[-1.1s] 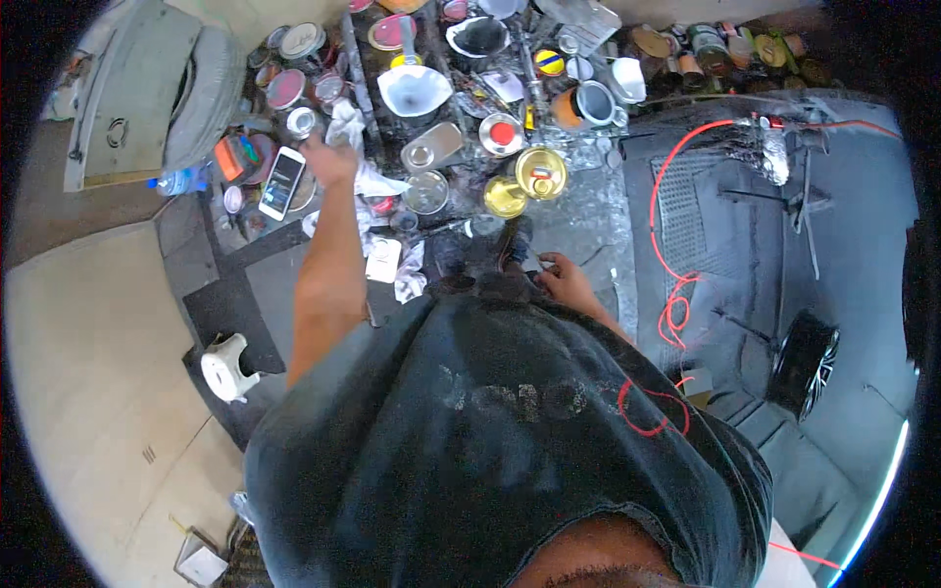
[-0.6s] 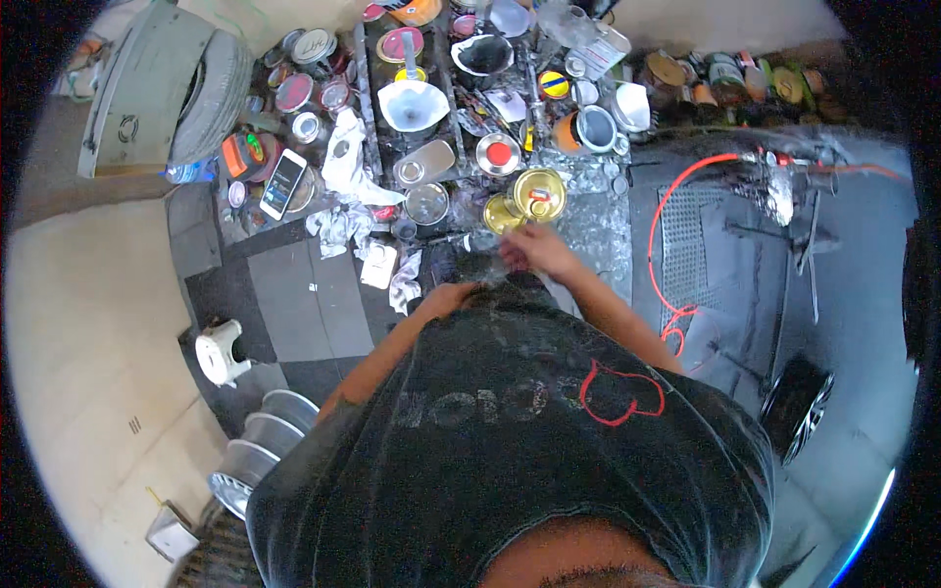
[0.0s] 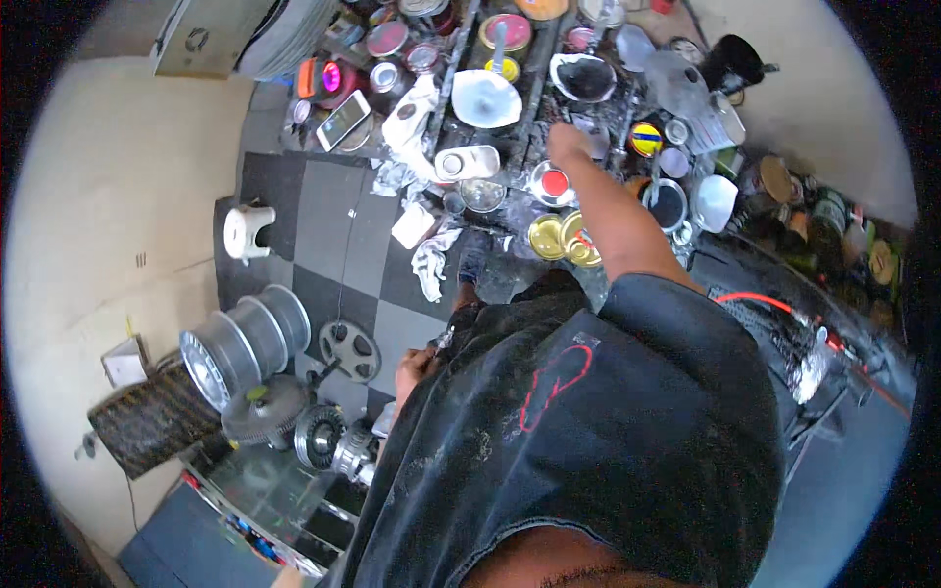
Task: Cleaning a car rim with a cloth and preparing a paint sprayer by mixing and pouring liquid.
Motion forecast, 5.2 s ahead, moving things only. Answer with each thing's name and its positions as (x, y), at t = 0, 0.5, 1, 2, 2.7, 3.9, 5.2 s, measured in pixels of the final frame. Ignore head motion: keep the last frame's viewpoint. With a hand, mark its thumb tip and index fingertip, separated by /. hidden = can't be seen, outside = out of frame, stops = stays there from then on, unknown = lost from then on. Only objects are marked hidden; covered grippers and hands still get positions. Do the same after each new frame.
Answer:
rectangular metal can: (468, 162) (468, 162) (468, 162) (468, 162) (468, 162) (468, 162) (490, 161)
long paint-stained metal tool: hidden hidden (541, 212) (527, 262) (475, 140) hidden hidden
small dark metal part: (443, 340) (440, 324) (395, 159) (453, 119) (459, 136) (417, 138) hidden
left hand: (434, 362)/(433, 348) (436, 339)/(431, 329) (411, 165)/(415, 163) (453, 144)/(453, 139) (454, 156)/(456, 148) (439, 157)/(434, 155) (475, 175)/(481, 150)
right hand: (550, 137)/(555, 137) (568, 125)/(579, 131) (562, 251)/(557, 222) (488, 295)/(508, 272) (401, 205)/(440, 171) (578, 153)/(587, 146) (418, 204)/(428, 196)

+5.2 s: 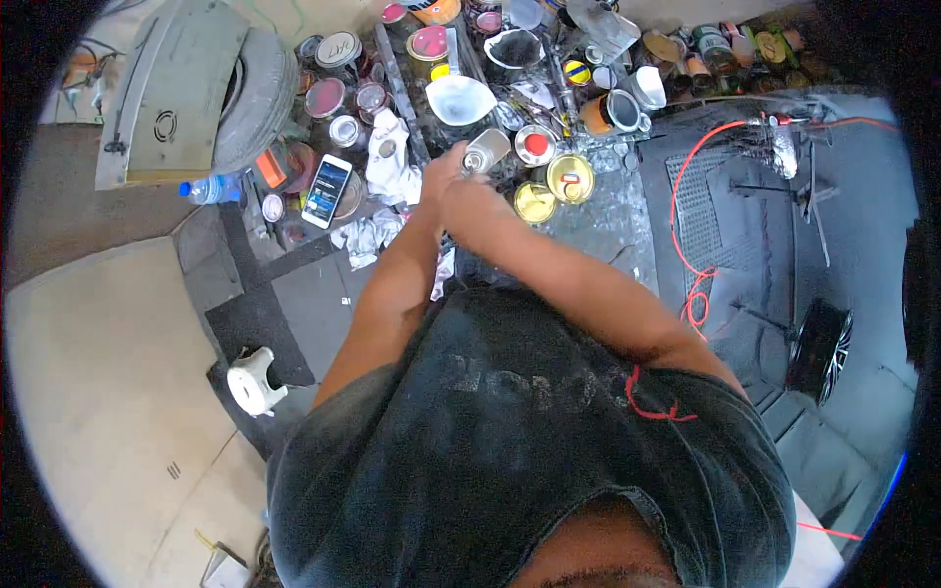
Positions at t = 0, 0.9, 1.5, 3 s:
right hand: (460, 213)/(463, 203) (479, 195)/(486, 194) (477, 224)/(495, 181) (482, 188)/(480, 187)

